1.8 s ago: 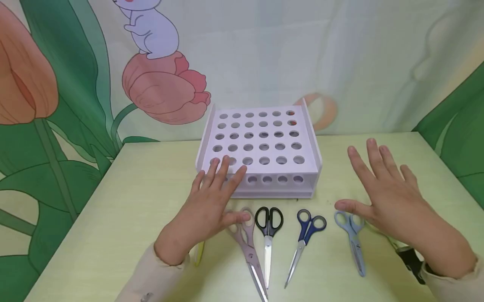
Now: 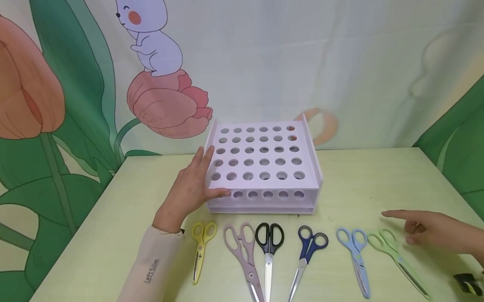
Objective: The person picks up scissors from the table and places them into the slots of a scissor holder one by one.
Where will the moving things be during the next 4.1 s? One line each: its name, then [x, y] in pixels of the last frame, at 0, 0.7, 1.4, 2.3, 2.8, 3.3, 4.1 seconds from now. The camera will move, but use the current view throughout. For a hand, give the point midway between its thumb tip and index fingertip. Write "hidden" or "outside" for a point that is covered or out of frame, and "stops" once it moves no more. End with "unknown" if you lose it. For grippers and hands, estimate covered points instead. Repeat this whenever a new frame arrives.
light green scissors: [396, 256] [396, 256] [395, 258] [388, 233] [383, 231] [381, 233] [388, 223]
right hand: [377, 219] [384, 231] [389, 238] [385, 220] [381, 219] [378, 222] [382, 211]

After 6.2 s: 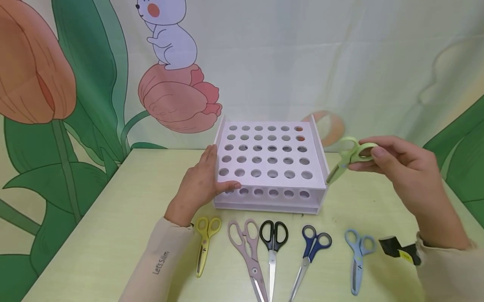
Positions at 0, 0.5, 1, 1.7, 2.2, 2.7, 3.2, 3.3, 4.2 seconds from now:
light green scissors: [346, 159] [328, 155] [316, 156] [310, 166] [308, 170] stops
right hand: [355, 149] [335, 147] [321, 147] [313, 158] [309, 162] [309, 163] [328, 152] [336, 154] [358, 230]

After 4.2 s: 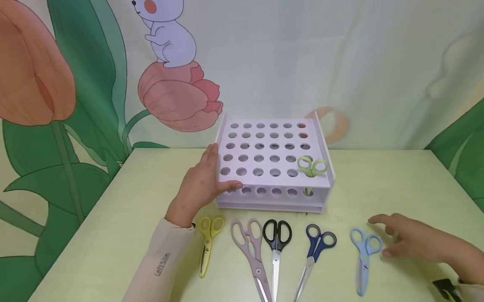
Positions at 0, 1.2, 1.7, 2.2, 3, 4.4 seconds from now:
light blue scissors: [364, 256] [360, 255] [360, 253] [361, 243] [366, 222] [314, 160]
right hand: [364, 229] [357, 240] [361, 239] [359, 227] [363, 202] [324, 152]

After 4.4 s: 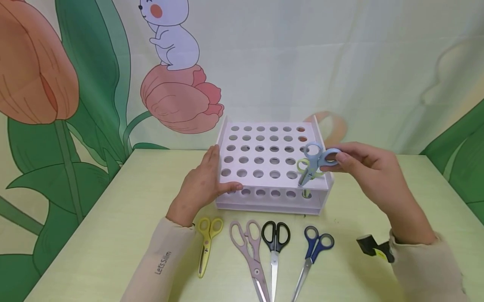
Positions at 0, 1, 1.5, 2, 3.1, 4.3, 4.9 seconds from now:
light blue scissors: [315, 162] [281, 153] [278, 161] [276, 166] [275, 170] stops
right hand: [323, 154] [286, 146] [282, 154] [281, 161] [279, 166] [300, 187] [317, 210]

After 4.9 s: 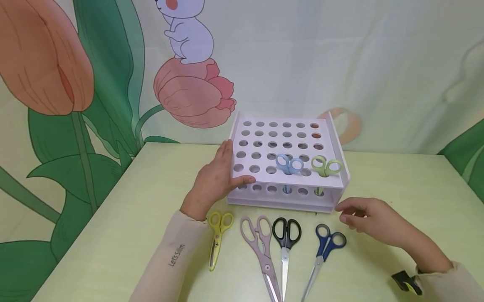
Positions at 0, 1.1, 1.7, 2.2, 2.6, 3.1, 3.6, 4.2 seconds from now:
navy blue scissors: [323, 253] [322, 253] [323, 255] [328, 250] [333, 239] [348, 227] [346, 208] [324, 208]
right hand: [329, 209] [320, 228] [325, 239] [333, 233] [337, 219] [351, 203] [351, 192] [328, 193]

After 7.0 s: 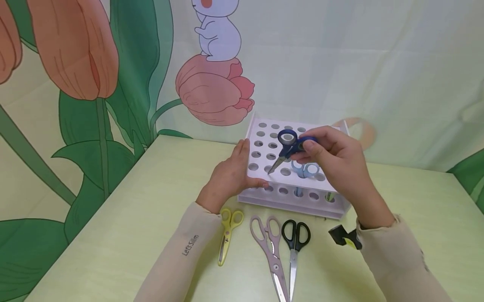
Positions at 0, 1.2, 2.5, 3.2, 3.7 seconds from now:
navy blue scissors: [287, 151] [275, 157] [269, 162] stops
right hand: [297, 144] [277, 149] [270, 152] [295, 157] [307, 198]

